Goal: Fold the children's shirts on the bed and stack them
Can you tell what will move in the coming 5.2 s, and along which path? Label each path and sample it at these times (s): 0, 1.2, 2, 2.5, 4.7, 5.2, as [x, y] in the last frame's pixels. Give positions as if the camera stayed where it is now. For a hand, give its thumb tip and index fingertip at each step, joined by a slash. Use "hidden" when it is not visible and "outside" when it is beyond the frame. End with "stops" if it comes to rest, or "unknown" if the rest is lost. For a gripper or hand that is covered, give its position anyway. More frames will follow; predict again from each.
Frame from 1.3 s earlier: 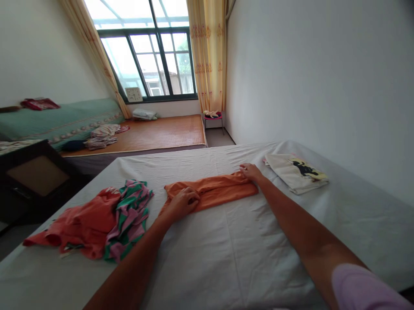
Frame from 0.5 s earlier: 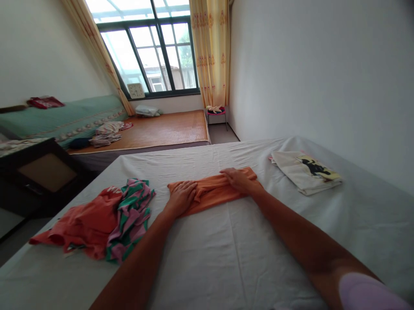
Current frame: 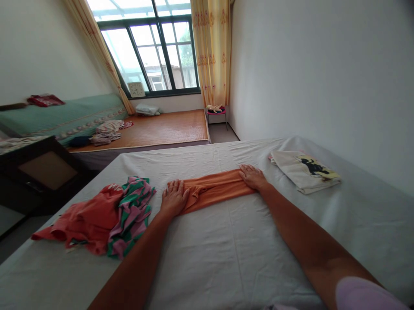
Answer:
plain rust-orange shirt: [213, 189] [216, 190] [185, 200] [192, 195] [280, 143] [308, 167]
left hand: [187, 191]/[182, 182] [181, 197]/[179, 184] [165, 184]/[168, 181] [183, 193]/[187, 188] [176, 186]/[177, 181] [185, 195]/[190, 192]
right hand: [240, 173]/[240, 167] [244, 176]/[250, 174] unknown

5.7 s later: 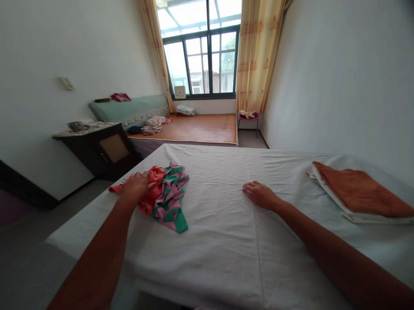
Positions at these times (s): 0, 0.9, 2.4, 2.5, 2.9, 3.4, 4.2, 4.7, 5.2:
coral-red printed T-shirt: [149, 187] [254, 174] [244, 201] [243, 201] [245, 201] [247, 194] [250, 197] [253, 150] [244, 176]
left hand: [156, 181]/[151, 176] [228, 152]/[229, 151] [200, 163]/[200, 167] [201, 167]/[200, 166] [205, 176]/[208, 175] [207, 146]/[205, 145] [197, 202]/[198, 205] [207, 134]/[207, 134] [198, 165]/[199, 165]

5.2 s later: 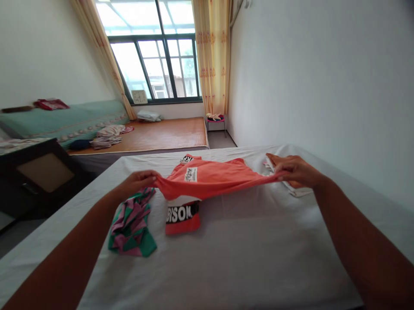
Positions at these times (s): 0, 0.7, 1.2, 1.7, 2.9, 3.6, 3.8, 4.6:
coral-red printed T-shirt: [210, 179] [214, 196] [213, 200] [213, 186] stops
left hand: [158, 179]/[161, 178] [171, 240]/[176, 243] [162, 257]/[166, 258] [169, 183]/[166, 180] [177, 194]/[181, 187] [188, 205]/[190, 193] [184, 202]/[184, 192] [184, 197]/[184, 188]

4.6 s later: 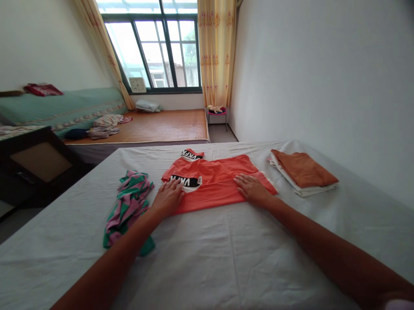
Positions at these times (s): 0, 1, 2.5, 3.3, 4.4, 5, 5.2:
left hand: [183, 193]/[184, 184] [172, 176]/[173, 171] [198, 194]/[199, 183] [173, 169]/[171, 167] [188, 155]/[185, 159] [179, 195]/[185, 192] [179, 185]/[183, 185]
right hand: [239, 189]/[234, 180] [245, 171]/[244, 165] [246, 171]/[246, 165] [248, 171]/[246, 165] [244, 158]/[242, 157] [261, 176]/[256, 175] [262, 171]/[257, 171]

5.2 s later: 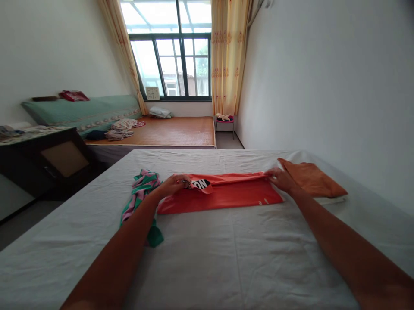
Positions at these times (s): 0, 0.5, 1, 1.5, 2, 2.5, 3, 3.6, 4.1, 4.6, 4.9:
left hand: [188, 185]/[192, 186] [183, 173]/[187, 174] [177, 174]/[180, 172] [191, 176]/[195, 176] [178, 196]/[187, 190] [184, 201]/[190, 202] [181, 187]/[183, 178] [195, 192]/[200, 187] stops
right hand: [268, 178]/[263, 177] [254, 176]/[247, 174] [259, 174]/[262, 173] [247, 177]/[245, 172] [222, 194]/[211, 186] [208, 196]/[203, 194] [206, 185]/[208, 178] [205, 191]/[198, 184] [209, 192]/[209, 182] [221, 185]/[222, 178] [239, 185]/[239, 177]

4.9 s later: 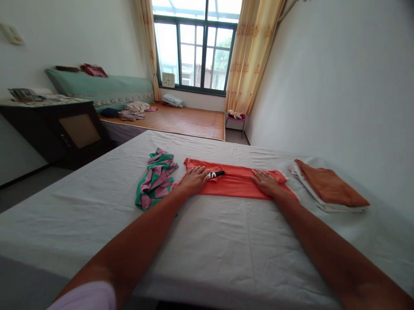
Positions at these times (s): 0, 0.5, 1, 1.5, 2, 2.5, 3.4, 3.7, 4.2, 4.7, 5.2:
coral-red printed T-shirt: [233, 181] [233, 181] [234, 181] [234, 181] [216, 179] [205, 180] [210, 178] [208, 178] [205, 178] [207, 178] [226, 176]
left hand: [208, 178]/[210, 173] [208, 178]/[210, 172] [208, 178]/[210, 171] [209, 178]/[210, 172] [198, 162]/[202, 167] [196, 167]/[192, 155] [197, 171]/[198, 165] [192, 169]/[193, 163] [189, 168]/[193, 162] [191, 168]/[195, 164] [193, 166]/[195, 162]
right hand: [252, 178]/[252, 171] [273, 178]/[272, 173] [279, 180]/[287, 182] [281, 182]/[285, 184] [231, 160]/[234, 161] [216, 155]/[212, 158] [224, 174]/[226, 168] [224, 173]/[229, 164] [220, 174]/[220, 173] [219, 177]/[219, 174] [240, 171]/[240, 166]

